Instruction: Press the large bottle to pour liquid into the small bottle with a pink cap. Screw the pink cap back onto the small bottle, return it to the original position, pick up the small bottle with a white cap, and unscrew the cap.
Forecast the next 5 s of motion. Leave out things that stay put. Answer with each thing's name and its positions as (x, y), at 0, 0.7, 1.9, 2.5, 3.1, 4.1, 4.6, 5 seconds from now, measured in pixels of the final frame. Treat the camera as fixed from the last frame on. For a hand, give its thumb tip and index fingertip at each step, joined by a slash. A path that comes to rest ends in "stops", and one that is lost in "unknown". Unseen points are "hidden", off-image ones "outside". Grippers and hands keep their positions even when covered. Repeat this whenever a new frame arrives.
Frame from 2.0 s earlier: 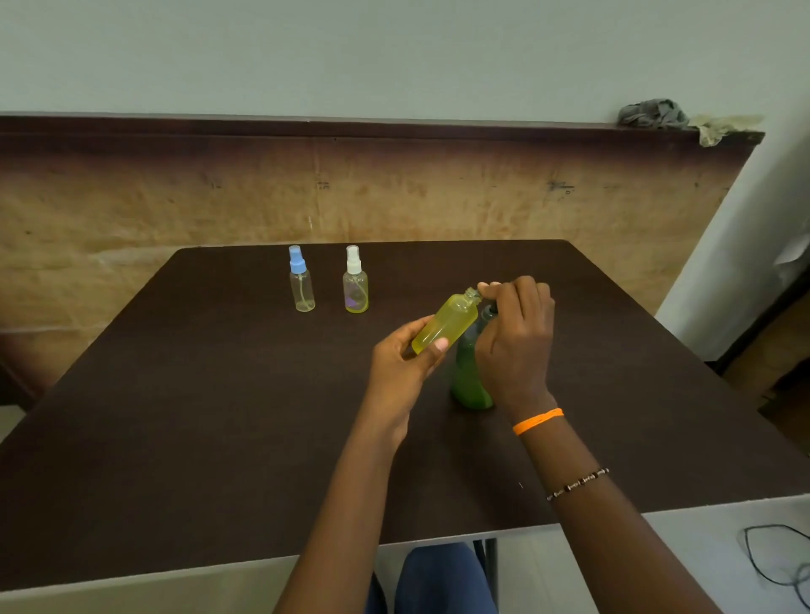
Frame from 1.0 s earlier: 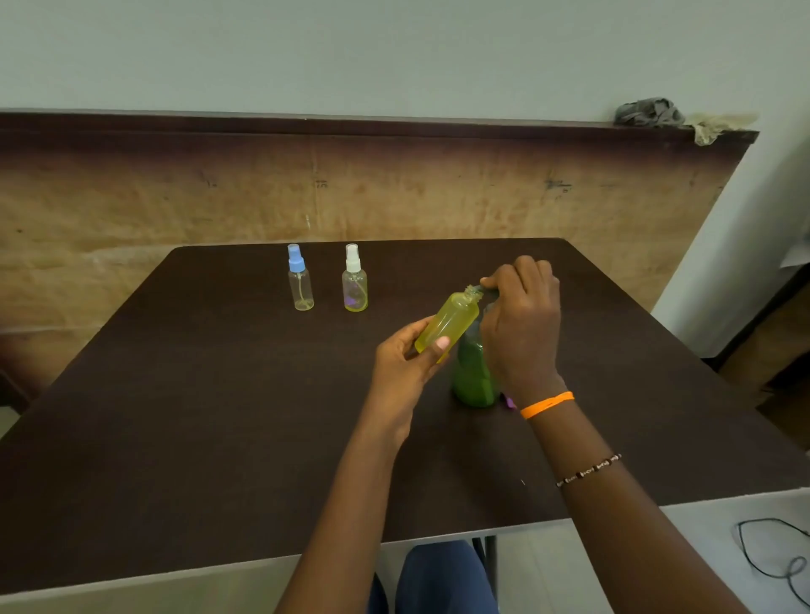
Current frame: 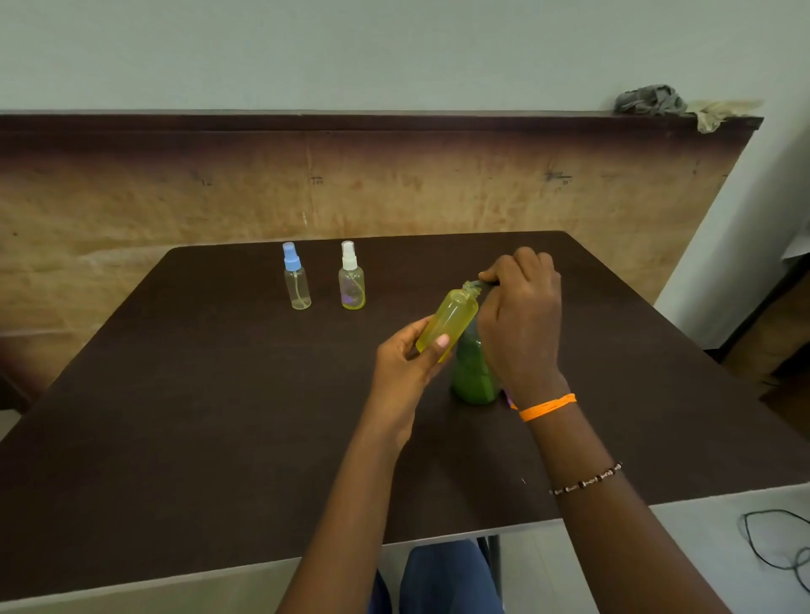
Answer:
small yellow spray bottle: (448, 320) (450, 324) (435, 329) (424, 316) (389, 312) (389, 306) (389, 290) (389, 293)
pink spray cap with tube: (510, 401) hidden (516, 382) (570, 236) (464, 156) (408, 245) (420, 226) (398, 213)
left hand: (447, 336)/(444, 316) (450, 336)/(449, 316) (432, 344)/(436, 326) (421, 331)/(424, 313) (384, 325)/(387, 304) (384, 318)/(390, 298) (391, 306)/(383, 277) (369, 285)/(424, 293)
right hand: (511, 281)/(492, 280) (510, 273)/(493, 291) (512, 385)/(511, 373) (549, 227)/(546, 236) (439, 171)/(465, 182) (374, 251)/(412, 259) (398, 256)/(411, 252) (384, 223)/(371, 237)

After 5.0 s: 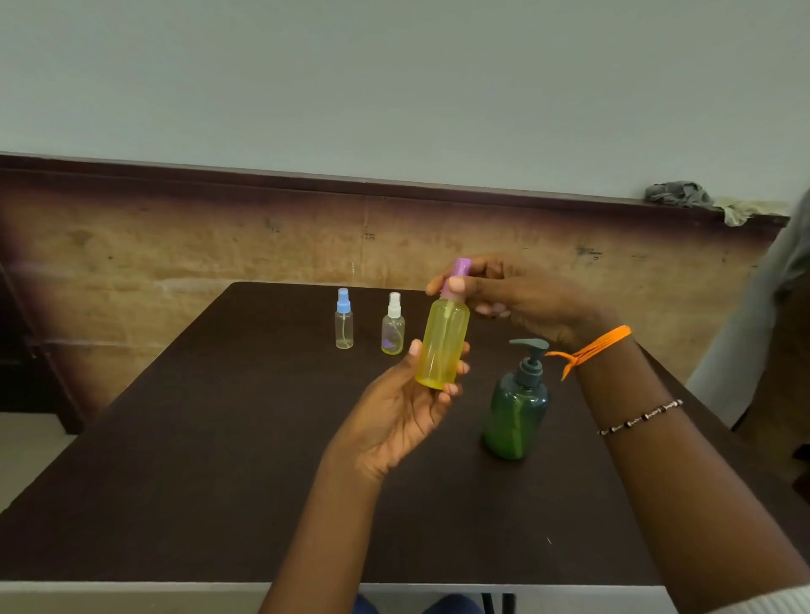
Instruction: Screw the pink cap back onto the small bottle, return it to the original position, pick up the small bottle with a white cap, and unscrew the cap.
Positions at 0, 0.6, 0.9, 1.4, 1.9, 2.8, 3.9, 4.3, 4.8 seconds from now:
small yellow spray bottle: (442, 342) (434, 338) (417, 333) (442, 339) (455, 331) hidden hidden (456, 332) (456, 332)
pink spray cap with tube: (457, 277) (456, 296) (430, 293) (445, 306) (455, 305) stops
small clear bottle with purple label: (392, 334) (392, 334) (392, 334) (392, 334) (392, 334) (392, 332) (438, 360) (438, 366) (449, 371)
white spray cap with tube: (394, 305) (394, 305) (394, 305) (394, 305) (394, 305) (410, 292) (471, 306) (475, 313) (489, 322)
left hand: (428, 333)/(470, 346) (427, 361)/(429, 335) (420, 345)/(421, 329) (396, 350)/(392, 327) (383, 345)/(381, 327) (406, 345)/(396, 328) (474, 386)/(425, 358) (441, 364)/(449, 376) (445, 365)/(453, 377)
right hand: (445, 284)/(431, 294) (437, 297)/(445, 324) (411, 331)/(412, 323) (429, 333)/(441, 331) (436, 332)/(461, 326) (371, 318)/(408, 322) (437, 309)/(462, 336) (448, 331)/(453, 330) (477, 342)/(470, 327)

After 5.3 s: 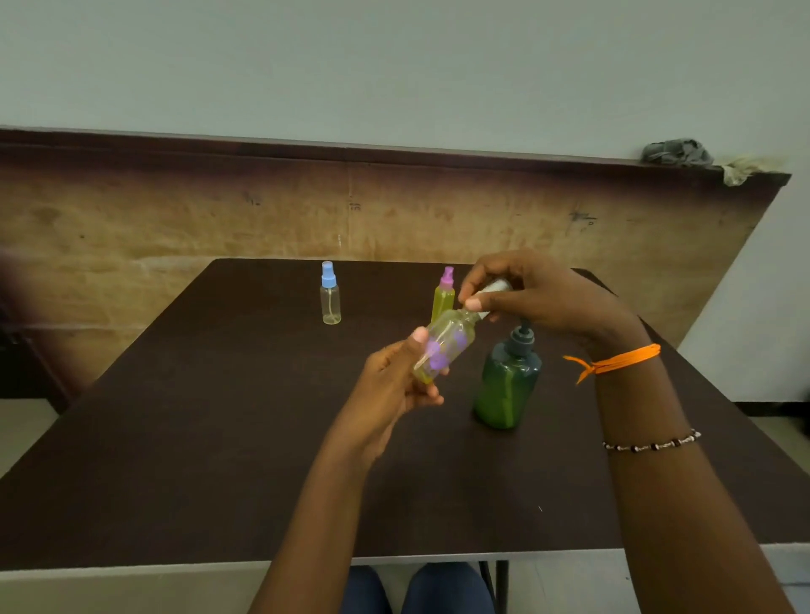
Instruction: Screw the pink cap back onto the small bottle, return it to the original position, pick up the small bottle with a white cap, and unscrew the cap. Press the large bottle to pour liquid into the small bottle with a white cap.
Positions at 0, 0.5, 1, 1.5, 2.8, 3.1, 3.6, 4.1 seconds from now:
small clear bottle with purple label: (444, 343) (455, 356) (463, 357) (463, 365) (464, 336) (465, 334) stops
white spray cap with tube: (491, 295) (608, 265) (560, 392) (532, 421) hidden hidden hidden hidden
left hand: (425, 328)/(450, 346) (441, 354)/(464, 357) (456, 367)/(469, 355) (455, 375)/(469, 364) (470, 346)/(456, 325) (469, 345)/(454, 322) (469, 344)/(455, 319) (463, 344)/(449, 311)
right hand: (466, 307)/(461, 301) (580, 277)/(582, 250) (553, 380)/(562, 377) (540, 394)/(541, 404) (528, 328)/(513, 305) (530, 329)/(517, 308) (533, 329)/(517, 314) (535, 322)/(519, 318)

